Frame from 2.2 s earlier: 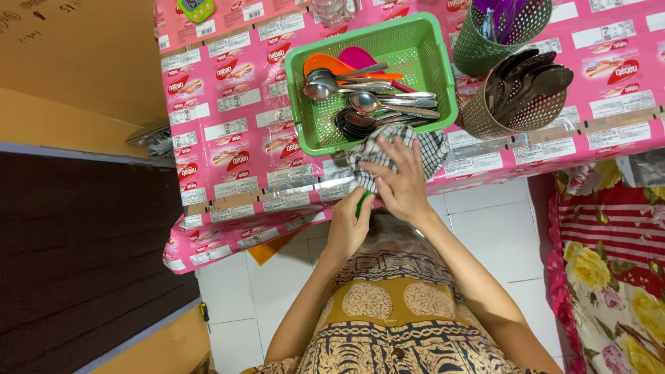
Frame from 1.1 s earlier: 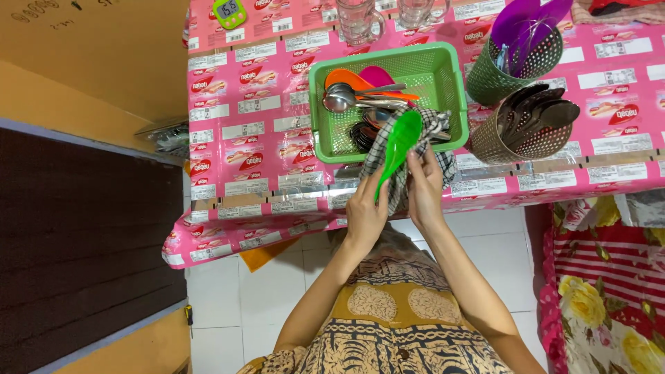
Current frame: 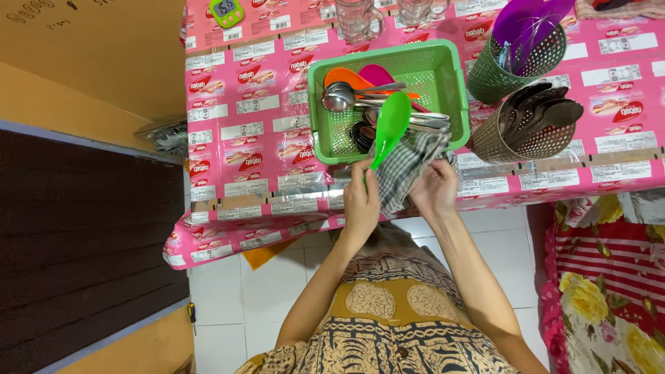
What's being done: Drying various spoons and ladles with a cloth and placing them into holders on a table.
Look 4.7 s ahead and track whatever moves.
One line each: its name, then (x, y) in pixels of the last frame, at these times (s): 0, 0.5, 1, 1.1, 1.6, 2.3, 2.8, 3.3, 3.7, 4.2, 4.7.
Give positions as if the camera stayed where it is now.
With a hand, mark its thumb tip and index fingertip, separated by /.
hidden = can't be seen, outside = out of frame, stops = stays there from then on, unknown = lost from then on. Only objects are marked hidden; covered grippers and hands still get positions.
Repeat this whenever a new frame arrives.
green plastic rice spoon: (389, 131) (425, 128) (440, 121) (445, 124) (435, 110) (421, 100) (421, 100) (402, 120) (402, 125) (375, 122) (389, 123)
left hand: (372, 171)/(373, 164) (393, 167)/(393, 159) (378, 177)/(382, 179) (374, 190)/(377, 173) (372, 174)/(369, 175) (362, 164)/(361, 163) (367, 169)/(369, 175) (361, 176)/(367, 183) (363, 179)/(368, 183) (353, 178)/(360, 176) (363, 179)/(370, 177)
right hand: (433, 154)/(410, 144) (410, 156)/(402, 144) (402, 160)/(402, 148) (395, 169)/(396, 156) (393, 163)/(391, 153) (380, 163)/(378, 152) (403, 142)/(401, 136) (392, 157)/(389, 150) (395, 160)/(391, 157) (403, 173)/(401, 167) (433, 155)/(435, 147)

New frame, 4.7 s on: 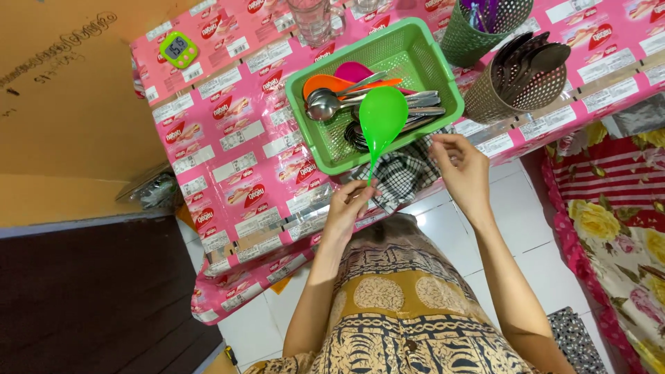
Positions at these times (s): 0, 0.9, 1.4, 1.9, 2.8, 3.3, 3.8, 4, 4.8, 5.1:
green plastic rice spoon: (380, 127) (482, 49) outside outside outside (503, 1) (494, 8) stops
left hand: (371, 188)/(376, 183) (434, 124)/(426, 109) (506, 52)/(493, 27) (482, 50)/(472, 43) (479, 32)/(473, 11) (488, 45)/(477, 25) (461, 64)/(455, 52) (453, 76)/(446, 59) (420, 135)/(420, 115) (394, 148)/(394, 131)
right hand: (435, 147)/(434, 138) (499, 56)/(500, 59) outside outside (514, 7)/(524, 7) (512, 12)/(520, 10) (532, 21)/(532, 15) (533, 33)/(531, 24) (516, 127)/(520, 116) (487, 150)/(491, 141)

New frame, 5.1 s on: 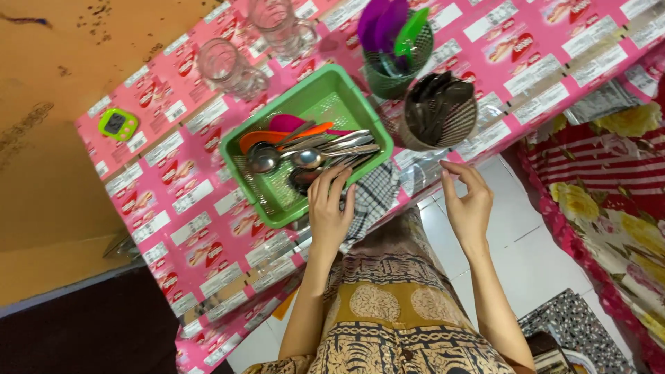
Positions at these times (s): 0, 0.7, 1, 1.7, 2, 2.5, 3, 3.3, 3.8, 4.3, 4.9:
orange plastic rice spoon: (272, 136) (272, 136) (274, 143) (270, 132) (269, 149) (303, 192) (317, 196) (324, 193) (352, 194) (364, 192) (355, 198)
black and white checkered cloth: (371, 197) (371, 197) (371, 197) (371, 197) (371, 197) (371, 197) (371, 197) (366, 221) (381, 207) (377, 208) (373, 210)
left hand: (353, 186)/(348, 170) (255, 163)/(243, 153) (249, 150)/(238, 141) (244, 155)/(239, 153) (256, 178)/(218, 177) (330, 221)/(327, 212) (332, 231)/(340, 231) (330, 234)/(335, 236) (349, 242)/(357, 234) (360, 249)/(363, 238) (355, 249)/(363, 237)
right hand: (444, 172)/(445, 162) (299, 149)/(296, 141) (281, 142)/(277, 131) (268, 133)/(262, 122) (269, 140)/(267, 132) (309, 199)/(314, 193) (372, 191)/(370, 192) (369, 222)/(369, 205) (397, 204)/(393, 187) (375, 219)/(368, 209) (364, 199)/(366, 192)

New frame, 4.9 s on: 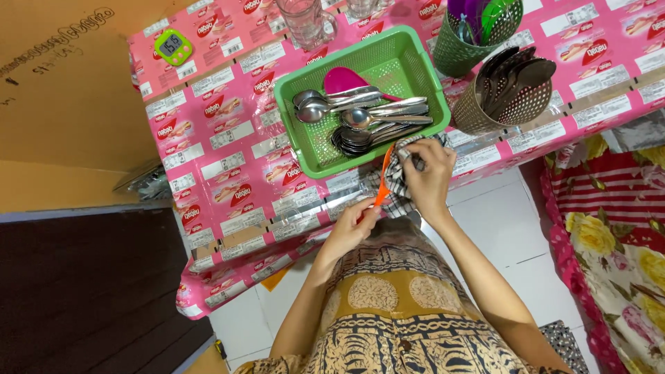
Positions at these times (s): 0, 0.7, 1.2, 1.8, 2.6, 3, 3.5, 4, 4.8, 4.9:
orange plastic rice spoon: (387, 166) (376, 149) (374, 147) (375, 143) (357, 144) (371, 128) (372, 118) (365, 170) (391, 109) (390, 112)
black and white checkered cloth: (407, 172) (404, 173) (398, 169) (400, 172) (407, 163) (403, 165) (401, 160) (407, 152) (401, 165) (400, 166)
left hand: (379, 210)/(388, 203) (364, 204)/(371, 193) (363, 200)/(374, 189) (363, 197)/(372, 183) (357, 187)/(359, 178) (356, 187)/(360, 178) (355, 195)/(358, 175) (361, 187)/(361, 187) (373, 189)/(375, 192) (371, 191)/(373, 197)
right hand: (401, 161)/(404, 153) (385, 166)/(390, 160) (394, 153)/(400, 148) (388, 149)/(396, 144) (436, 132)/(421, 129) (370, 179)/(370, 167) (361, 167)/(353, 143) (372, 139)/(373, 103) (385, 146)/(369, 146) (382, 149)/(366, 150)

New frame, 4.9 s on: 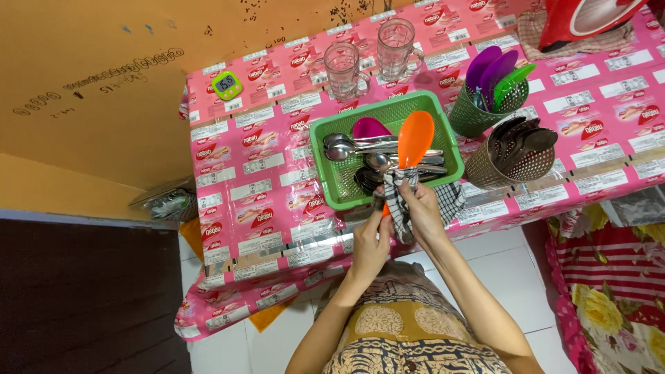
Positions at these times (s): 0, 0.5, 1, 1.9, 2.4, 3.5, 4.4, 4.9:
orange plastic rice spoon: (412, 149) (416, 148) (427, 149) (411, 157) (412, 160) (411, 166) (490, 119) (558, 79)
left hand: (388, 218)/(389, 224) (377, 209)/(380, 203) (378, 212)/(378, 215) (378, 214)/(386, 226) (384, 221)/(393, 222) (391, 217)/(396, 216) (449, 173)/(444, 163) (513, 127)/(507, 110)
right hand: (403, 180)/(387, 180) (384, 201)/(378, 201) (388, 200)/(384, 198) (396, 199)/(392, 199) (399, 197)/(394, 195) (423, 211)/(433, 208) (514, 133)/(506, 128) (576, 81)/(573, 84)

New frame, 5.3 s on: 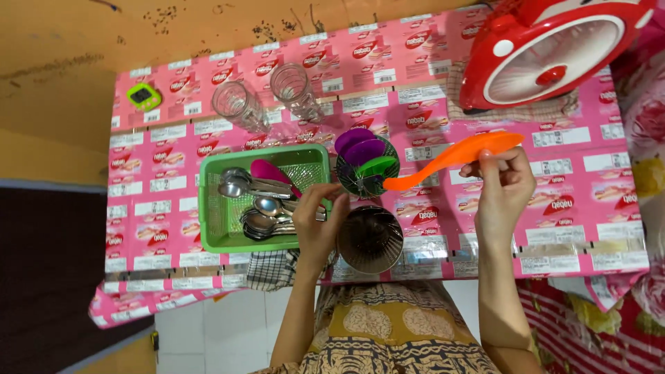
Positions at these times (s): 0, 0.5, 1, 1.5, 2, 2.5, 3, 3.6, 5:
orange plastic rice spoon: (457, 156) (412, 156) (383, 162) stops
magenta plastic rice spoon: (273, 175) (273, 175) (273, 175) (273, 175) (273, 175) (273, 175) (273, 175) (273, 175) (237, 163)
left hand: (346, 196)/(338, 186) (346, 188)/(339, 177) (343, 180)/(341, 173) (341, 183)/(338, 177) (331, 212)/(326, 199) (307, 227)/(302, 217) (219, 227)/(216, 219) (223, 174)/(221, 164) (218, 186)/(212, 164)
right hand: (485, 152)/(486, 154) (437, 155)/(443, 159) (403, 162)/(406, 157) (405, 161)/(415, 154) (411, 190)/(405, 192) (387, 217)/(377, 216) (276, 234)/(278, 229) (263, 177)/(269, 172) (236, 165)/(236, 155)

